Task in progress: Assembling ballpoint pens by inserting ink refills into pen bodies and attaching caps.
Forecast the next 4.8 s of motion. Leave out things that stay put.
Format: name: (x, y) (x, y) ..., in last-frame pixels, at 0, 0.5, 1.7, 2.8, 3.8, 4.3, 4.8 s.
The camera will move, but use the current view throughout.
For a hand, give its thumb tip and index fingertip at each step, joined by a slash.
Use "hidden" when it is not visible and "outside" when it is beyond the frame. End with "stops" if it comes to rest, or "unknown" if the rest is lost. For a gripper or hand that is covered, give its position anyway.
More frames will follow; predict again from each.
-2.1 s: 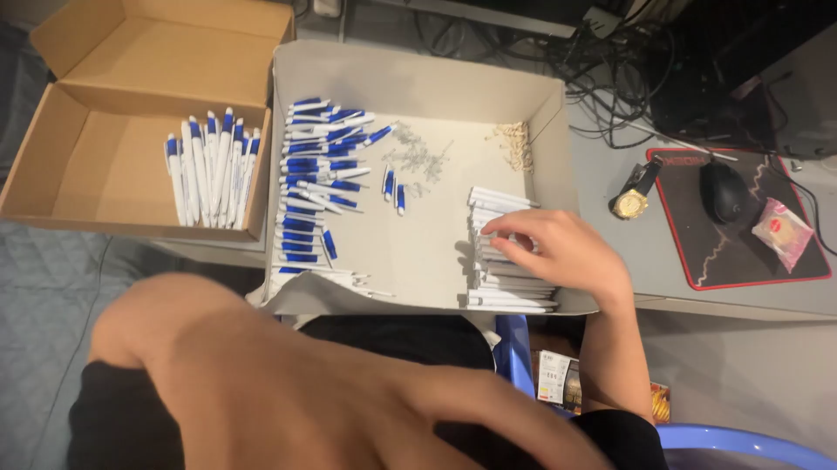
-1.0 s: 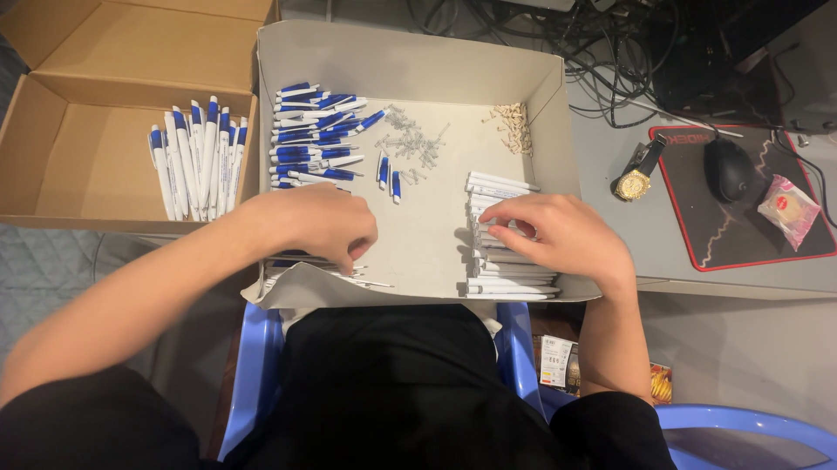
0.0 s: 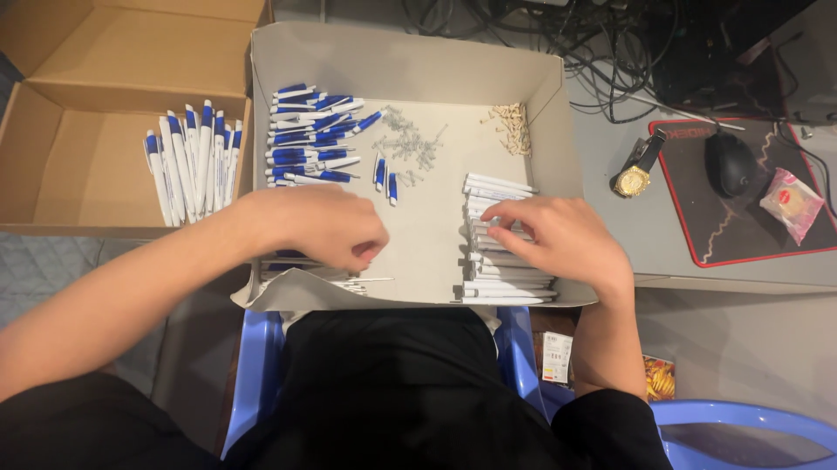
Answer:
thin white ink refill: hidden (467, 193) (470, 196) (470, 193) (473, 192) (472, 191) (456, 211)
small metal spring: hidden hidden hidden hidden hidden (414, 145) (403, 199)
left hand: (357, 264)/(351, 263) (465, 175)/(466, 174) (428, 123)/(429, 132) (434, 118)/(442, 121) (433, 113)/(434, 114) (404, 150)/(408, 148) (397, 197)/(395, 197)
right hand: (498, 231)/(488, 222) (492, 223)/(476, 207) (486, 223)/(523, 238) (490, 220)/(516, 240) (490, 220)/(494, 238) (493, 218)/(507, 237) (486, 226)/(474, 234)

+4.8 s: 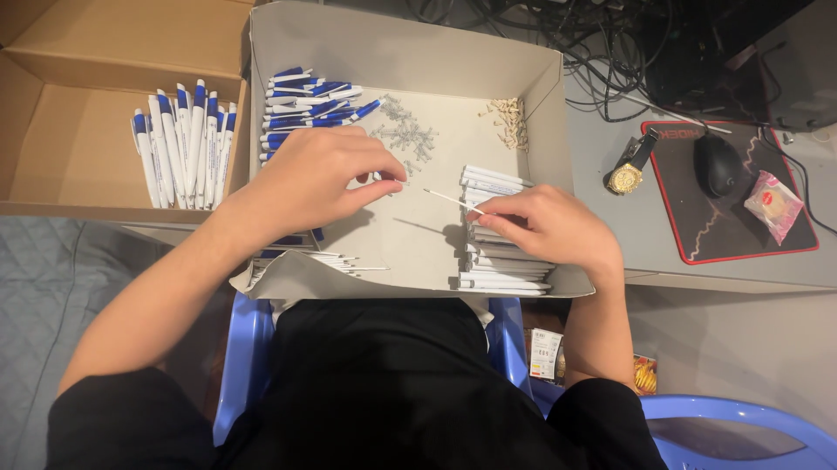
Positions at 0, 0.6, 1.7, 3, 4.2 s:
thin white ink refill: (455, 201) (451, 202) (451, 204) (464, 210) (381, 203)
small metal spring: (404, 185) (417, 191) (424, 196) hidden hidden
left hand: (398, 184)/(395, 184) (406, 188)/(405, 189) (416, 196)/(411, 197) (449, 204)/(440, 201) (381, 208)/(391, 209)

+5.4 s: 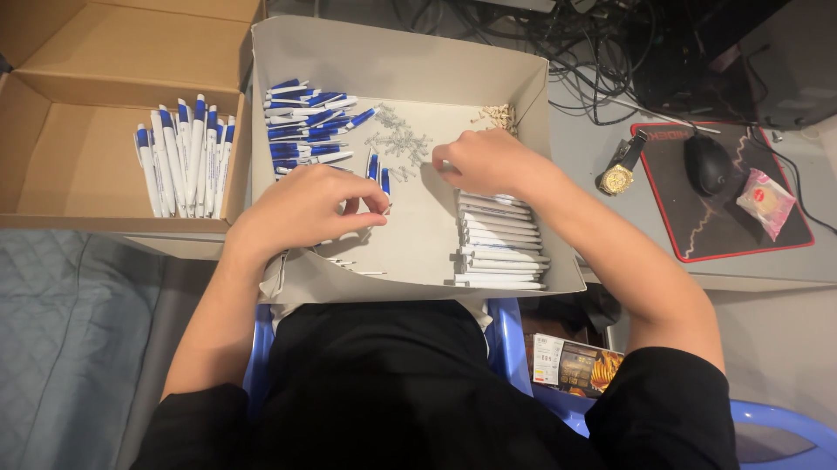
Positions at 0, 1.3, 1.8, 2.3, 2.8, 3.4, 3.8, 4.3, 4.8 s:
thin white ink refill: (386, 210) (386, 208) (388, 211) (389, 211) (374, 186) (398, 195) (402, 201) (401, 201) hidden
white pen barrel: hidden hidden hidden hidden (465, 143) (443, 219) (450, 213) (452, 212) (438, 216)
left hand: (379, 222)/(383, 218) (378, 214)/(385, 214) (379, 217)/(385, 217) (381, 218)/(385, 219) (375, 189)/(371, 191) (385, 197)/(385, 198) (384, 201)/(382, 203) (383, 202)/(378, 203) (397, 208)/(390, 209)
right hand: (449, 174)/(442, 170) (471, 168)/(468, 167) (481, 174)/(477, 170) (476, 167)/(473, 163) (454, 149)/(459, 140) (432, 219)/(425, 217) (440, 215)/(430, 208) (440, 214)/(430, 207) (428, 220)/(427, 213)

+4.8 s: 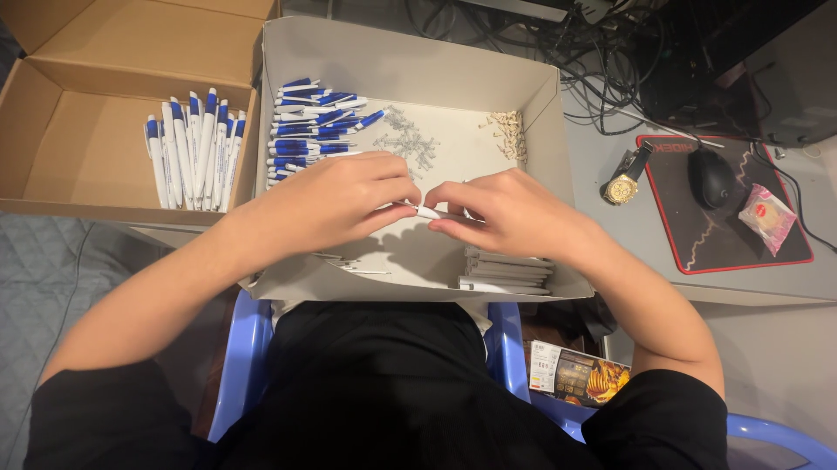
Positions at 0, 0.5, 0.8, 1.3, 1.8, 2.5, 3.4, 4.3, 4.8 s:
white pen barrel: (447, 217) (443, 222) (435, 225) (424, 237) (416, 232) (426, 232) stops
small beige plastic plunger: hidden hidden hidden hidden hidden hidden hidden (483, 127) (440, 206)
left hand: (407, 207)/(400, 208) (410, 219)/(398, 216) (404, 212)/(394, 209) (405, 224)/(396, 218) (409, 225)/(398, 223) (413, 230)/(425, 230) (416, 232)/(436, 225) (432, 222)/(440, 217) (432, 213)/(436, 210)
right hand: (438, 221)/(436, 213) (434, 232)/(437, 218) (474, 142)/(473, 132) (505, 147)/(502, 133) (508, 148)/(508, 141) (509, 146)/(514, 141) (509, 138)/(514, 144) (487, 131)/(498, 133) (452, 202)/(446, 197)

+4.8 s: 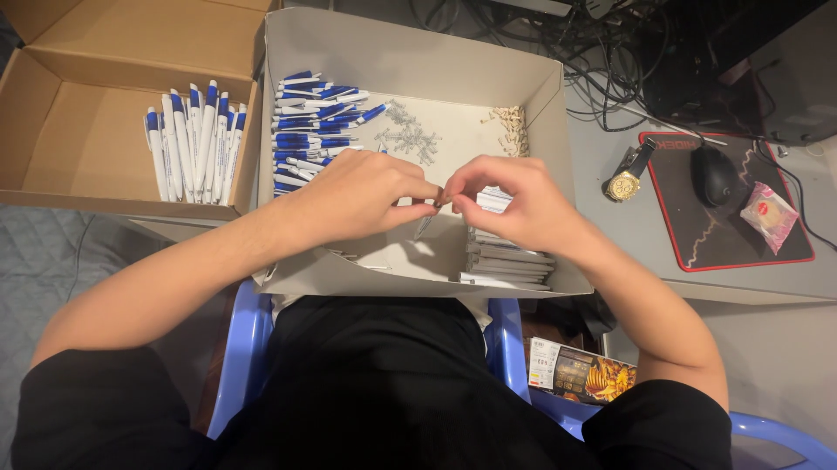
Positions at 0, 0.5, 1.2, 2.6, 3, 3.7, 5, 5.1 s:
left hand: (433, 208)/(437, 205) (431, 211)/(435, 214) (429, 213)/(438, 210) (425, 213)/(432, 212) (426, 215)/(429, 215) (426, 212)/(429, 212) (408, 180)/(413, 175) (391, 161)/(398, 156)
right hand: (453, 197)/(448, 191) (447, 207)/(442, 206) (445, 209)/(441, 209) (448, 204)/(439, 206) (449, 204)/(435, 206) (450, 200)/(439, 199) (449, 204)/(432, 205) (450, 204)/(433, 204)

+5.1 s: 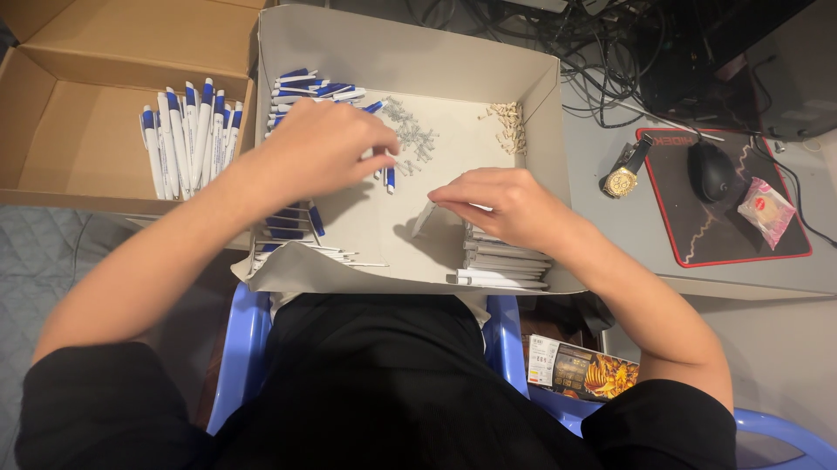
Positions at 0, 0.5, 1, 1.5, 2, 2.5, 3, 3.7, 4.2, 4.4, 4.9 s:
white pen barrel: (422, 219) (423, 216) (427, 221) (429, 223) (458, 184) (475, 181) (482, 191) (470, 195) (473, 200) (452, 186) (450, 205)
blue pen cap with white clip: (390, 178) (390, 178) (392, 185) (407, 183) (404, 113) (410, 128) (427, 163) (418, 182) (401, 186) (370, 180) (383, 196)
small beige plastic plunger: hidden hidden (439, 207) (442, 209) (454, 172) (445, 165) hidden hidden hidden hidden hidden
left hand: (387, 159)/(393, 153) (378, 179)/(396, 168) (379, 183)/(387, 179) (404, 186)/(405, 180) (423, 128)/(427, 95) (413, 126)/(405, 119) (429, 170)/(431, 147) (421, 198)/(423, 178) (411, 193)/(426, 192) (375, 187)/(393, 181) (384, 205)/(401, 202)
right hand: (446, 201)/(429, 202) (442, 207)/(422, 197) (439, 217)/(425, 206) (435, 221)/(429, 222) (458, 195)/(451, 196) (463, 183)/(449, 181) (460, 183)/(441, 179) (452, 196)/(445, 167) (462, 214)/(450, 178) (490, 219)/(477, 187) (491, 212)/(478, 208)

